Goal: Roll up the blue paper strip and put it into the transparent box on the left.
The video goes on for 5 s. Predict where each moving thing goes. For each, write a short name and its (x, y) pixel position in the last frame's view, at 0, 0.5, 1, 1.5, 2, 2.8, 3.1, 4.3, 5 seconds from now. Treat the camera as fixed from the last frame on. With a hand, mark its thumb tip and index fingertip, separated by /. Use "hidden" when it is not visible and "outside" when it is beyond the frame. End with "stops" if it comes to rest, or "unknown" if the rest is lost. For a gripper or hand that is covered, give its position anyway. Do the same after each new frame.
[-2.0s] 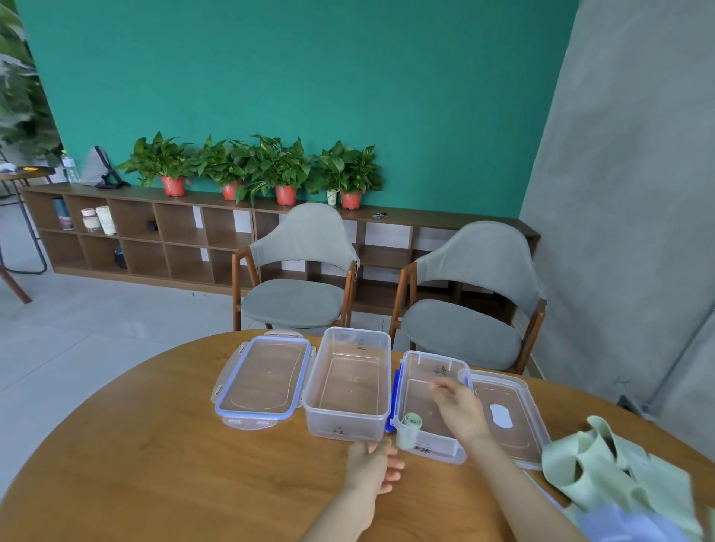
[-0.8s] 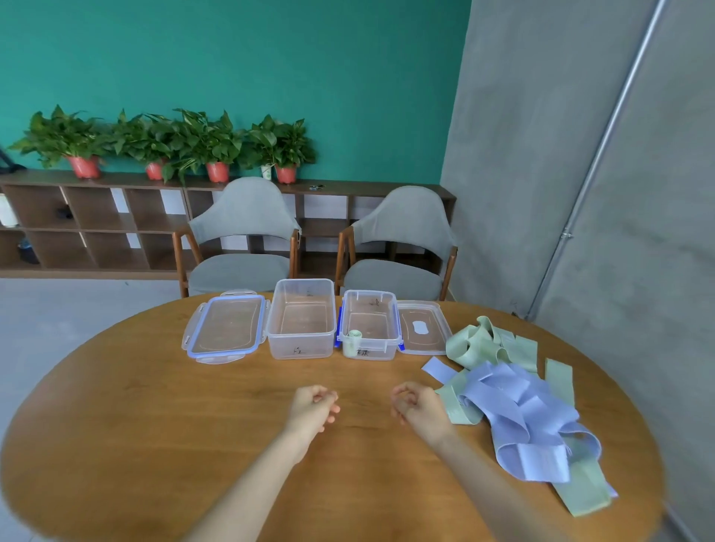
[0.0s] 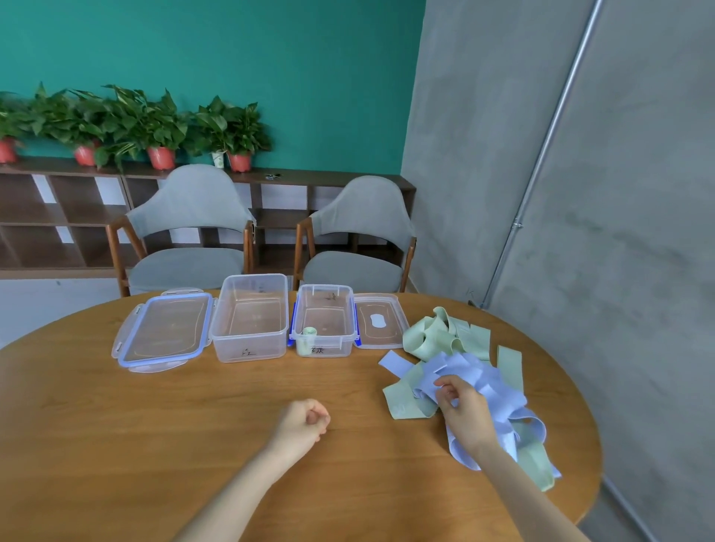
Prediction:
blue paper strip: hidden hidden (451, 374) (445, 370) (393, 318) (304, 438) (301, 442) (302, 440) (295, 447)
left hand: (325, 418)/(330, 423) (327, 424)/(334, 426) (320, 412)/(328, 414) (334, 399)/(343, 399) (399, 270)/(397, 270) (274, 348)/(266, 360) (267, 370)/(264, 377) (284, 399)/(284, 377) outside
right hand: (441, 392)/(434, 387) (463, 384)/(456, 376) (457, 366)/(443, 351) (441, 346)/(439, 352) (403, 266)/(399, 269) (308, 442)/(311, 451) (307, 449)/(310, 424) (333, 503)/(326, 498) (319, 531)/(320, 522)

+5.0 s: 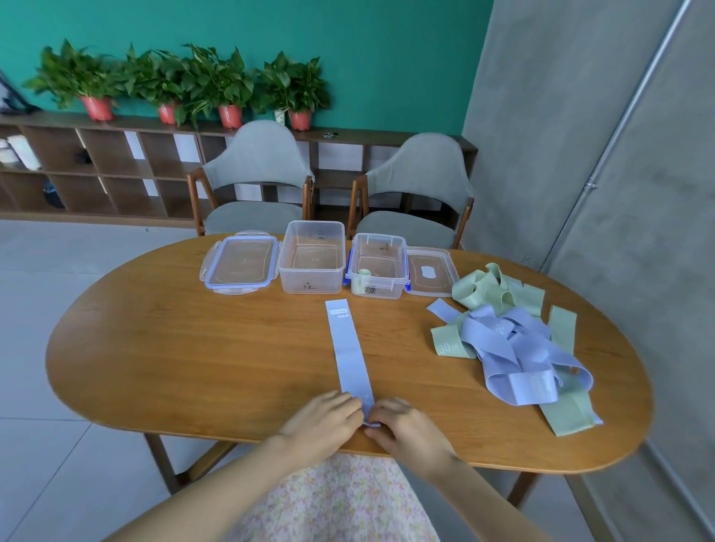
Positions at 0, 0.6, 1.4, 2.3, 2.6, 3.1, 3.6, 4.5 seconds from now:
left hand: (337, 437)/(348, 435) (330, 443)/(335, 443) (331, 430)/(332, 442) (314, 461)/(335, 448) (318, 461)/(330, 457) (314, 460)/(336, 446) (311, 470)/(337, 443) (324, 424)/(336, 426)
right hand: (368, 426)/(369, 421) (356, 429)/(353, 434) (353, 436)/(348, 438) (371, 459)/(355, 453) (383, 488)/(363, 468) (370, 433)/(357, 434) (366, 415)/(356, 427) (358, 417)/(351, 423)

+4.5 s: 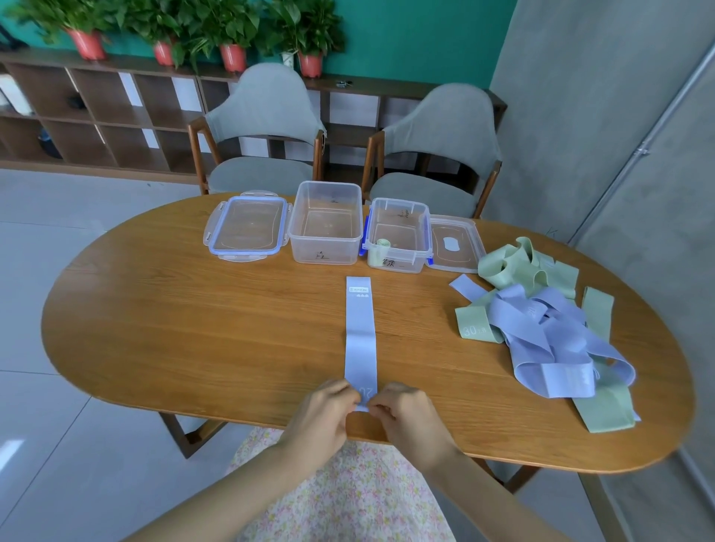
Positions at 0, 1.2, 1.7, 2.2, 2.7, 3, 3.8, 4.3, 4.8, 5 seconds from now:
blue paper strip: (361, 341) (360, 338) (360, 334) (360, 331) (359, 325) (360, 322) (360, 314) (358, 325) (357, 339) (358, 336)
left hand: (338, 408)/(351, 411) (339, 389)/(347, 394) (351, 385)/(352, 392) (343, 377)/(352, 377) (350, 369)/(349, 373) (349, 356)/(350, 359) (357, 349)/(353, 348) (352, 354)/(352, 356) (349, 367)/(350, 370) (350, 356)/(351, 361)
right hand: (376, 404)/(368, 410) (372, 394)/(366, 392) (375, 386)/(371, 392) (365, 388)/(359, 379) (369, 368)/(368, 369) (372, 363)/(368, 358) (368, 348)/(368, 341) (371, 357)/(368, 347) (372, 370)/(369, 362) (368, 372)/(366, 362)

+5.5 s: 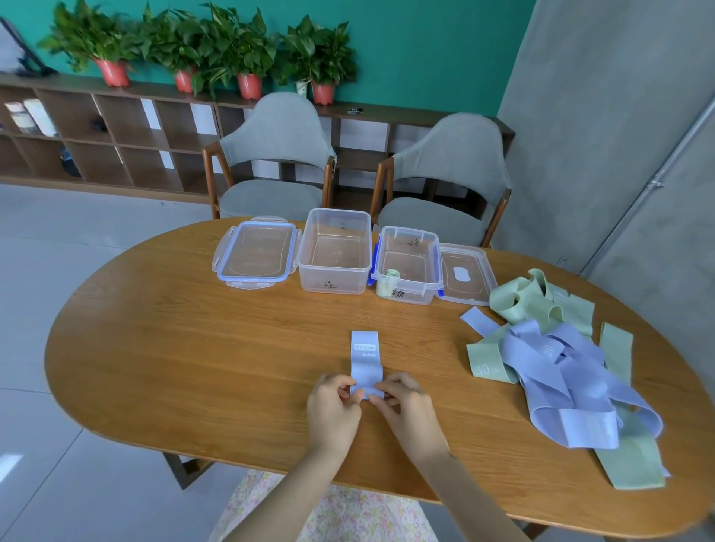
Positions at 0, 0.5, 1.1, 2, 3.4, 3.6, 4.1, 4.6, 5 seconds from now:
blue paper strip: (366, 364) (367, 362) (366, 362) (363, 353) (366, 383) (369, 379) (368, 367) (371, 358) (371, 353)
left hand: (359, 389)/(358, 383) (355, 381)/(357, 381) (357, 380)/(359, 378) (355, 367)/(356, 366) (361, 391)/(361, 385) (362, 373)/(358, 373) (362, 361)/(361, 353) (365, 348)/(358, 356) (370, 346)/(372, 351)
right hand: (372, 395)/(371, 387) (377, 387)/(378, 392) (376, 383)/(377, 375) (375, 365)/(375, 359) (378, 387)/(372, 383) (374, 388)/(367, 379) (370, 372)/(367, 359) (376, 353)/(369, 349) (378, 347)/(368, 351)

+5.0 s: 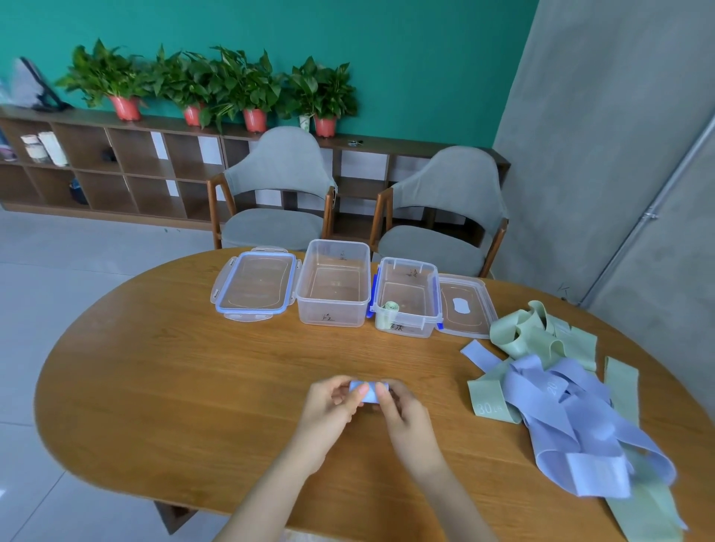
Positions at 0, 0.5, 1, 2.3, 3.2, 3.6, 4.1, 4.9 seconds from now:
blue paper strip: (369, 392) (358, 390) (329, 347) (306, 306) stops
left hand: (368, 385)/(369, 390) (359, 380)/(358, 397) (326, 340)/(331, 357) (298, 289)/(298, 286) stops
right hand: (376, 386)/(365, 390) (369, 384)/(356, 393) (343, 343)/(333, 357) (309, 306)/(303, 305) (307, 304)/(306, 306) (312, 311)/(309, 309) stops

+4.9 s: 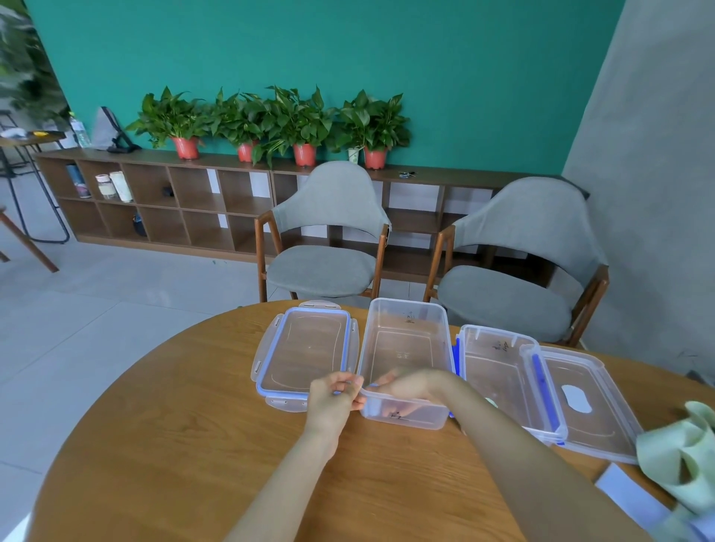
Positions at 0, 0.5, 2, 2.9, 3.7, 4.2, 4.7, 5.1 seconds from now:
left hand: (359, 378)/(358, 376) (360, 379)/(364, 382) outside outside (603, 371)/(625, 388) (441, 432)/(445, 438) (429, 439)/(435, 445) (433, 437)/(436, 434)
right hand: (374, 404)/(370, 399) (363, 381)/(367, 394) outside outside outside outside outside outside

